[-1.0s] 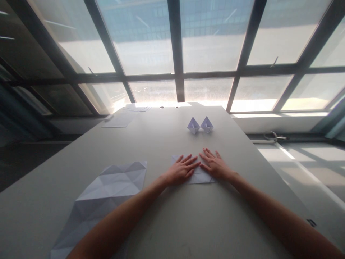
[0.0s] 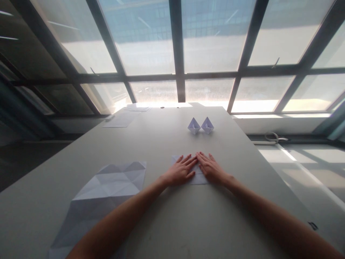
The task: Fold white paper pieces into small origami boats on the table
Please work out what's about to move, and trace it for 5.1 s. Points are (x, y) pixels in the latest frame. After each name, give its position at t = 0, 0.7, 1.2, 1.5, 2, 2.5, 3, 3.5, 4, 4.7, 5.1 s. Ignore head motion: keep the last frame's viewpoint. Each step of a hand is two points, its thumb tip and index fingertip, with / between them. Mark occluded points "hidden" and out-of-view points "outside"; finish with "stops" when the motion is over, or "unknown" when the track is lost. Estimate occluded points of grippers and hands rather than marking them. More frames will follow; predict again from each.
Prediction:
white paper being folded: (196, 171) (194, 171) (193, 170) (194, 171) (193, 171) (193, 170) (192, 170) (191, 166) (194, 167) (196, 168) (198, 169)
right hand: (200, 165)/(195, 155) (197, 170)/(190, 163) (196, 171)/(191, 158) (197, 171)/(191, 158) (197, 171)/(191, 159) (199, 168)/(191, 159) (199, 168)/(192, 160) (202, 165)/(196, 157) stops

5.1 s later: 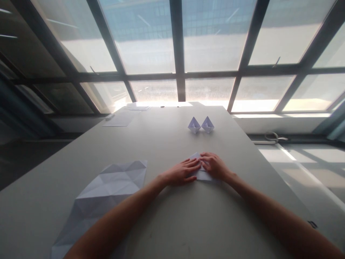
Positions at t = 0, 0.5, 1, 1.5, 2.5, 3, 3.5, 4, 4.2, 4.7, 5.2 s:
white paper being folded: (198, 168) (201, 172) (202, 173) (203, 171) (202, 175) (203, 175) (204, 175) (198, 172) (197, 172) stops
left hand: (196, 179)/(205, 166) (196, 169)/(201, 160) (198, 183)/(204, 166) (199, 185)/(207, 172) (195, 173)/(204, 164) unknown
right hand: (202, 163)/(198, 159) (201, 162)/(198, 154) (203, 161)/(198, 153) (204, 160)/(200, 153) (212, 157)/(206, 151) (206, 159)/(202, 152) (219, 153)/(215, 147) (202, 164)/(198, 157) (202, 165)/(196, 158) (201, 168)/(196, 159) (200, 167)/(195, 159)

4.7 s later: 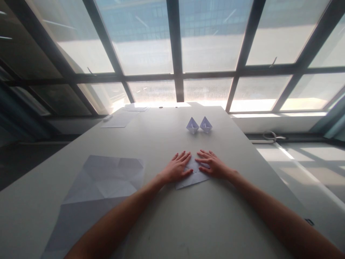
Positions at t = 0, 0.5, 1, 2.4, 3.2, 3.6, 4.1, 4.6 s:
left hand: (193, 171)/(193, 155) (192, 171)/(194, 159) (193, 168)/(198, 167) (194, 175)/(201, 163) stops
right hand: (200, 168)/(195, 160) (199, 167)/(194, 159) (200, 166)/(195, 158) (201, 165)/(196, 158) (201, 165)/(196, 158) (201, 165)/(196, 158) (206, 133)/(206, 129) (198, 130)/(198, 128)

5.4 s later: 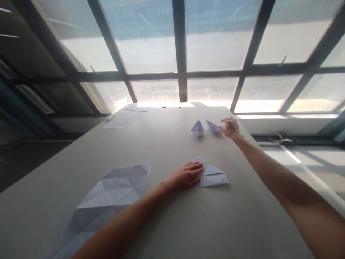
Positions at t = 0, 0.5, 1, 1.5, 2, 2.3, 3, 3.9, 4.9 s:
white origami boat: (198, 129) (198, 129) (198, 129) (198, 129) (198, 129) (198, 129) (198, 129) (192, 128) (189, 128)
white origami boat: (215, 127) (216, 127) (216, 128) (215, 128) (217, 127) (214, 130) (205, 128) stops
right hand: (219, 126)/(222, 122) (216, 133)/(215, 131) (210, 131)/(210, 128) (215, 132)/(214, 130) (221, 133)/(219, 131) (221, 136)/(220, 136) (211, 133)/(210, 133) (191, 134)/(191, 133) (191, 135)/(192, 129)

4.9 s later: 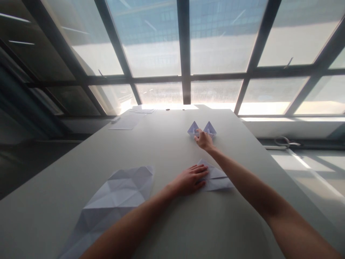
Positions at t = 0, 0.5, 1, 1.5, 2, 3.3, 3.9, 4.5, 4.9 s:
white paper being folded: (209, 177) (204, 174) (203, 174) (204, 173) (205, 173) (204, 171) stops
left hand: (206, 184)/(211, 173) (204, 181)/(208, 166) (201, 177)/(201, 161) (200, 177)/(209, 170) (207, 190)/(208, 167) (207, 183)/(212, 172) (198, 169)/(203, 163) (205, 180)/(209, 167) (205, 180)/(203, 163)
right hand: (196, 137)/(197, 131) (205, 170)/(202, 160) (211, 172)/(207, 161) (211, 172)/(205, 164) (210, 176)/(204, 164) (207, 182)/(202, 168) (215, 167)/(210, 165) (209, 174)/(203, 166) (205, 177)/(206, 163)

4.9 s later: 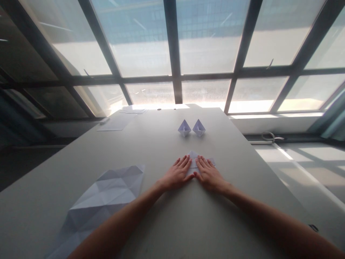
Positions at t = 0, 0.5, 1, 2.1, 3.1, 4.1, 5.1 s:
left hand: (194, 176)/(193, 160) (192, 174)/(191, 159) (193, 175)/(192, 159) (184, 168)/(189, 160) (189, 170)/(184, 158) (185, 166)/(187, 156) (186, 166)/(187, 154)
right hand: (195, 173)/(196, 160) (201, 169)/(203, 157) (199, 173)/(197, 159) (206, 170)/(197, 161) (203, 169)/(208, 158) (203, 165)/(200, 153) (199, 167)/(204, 162)

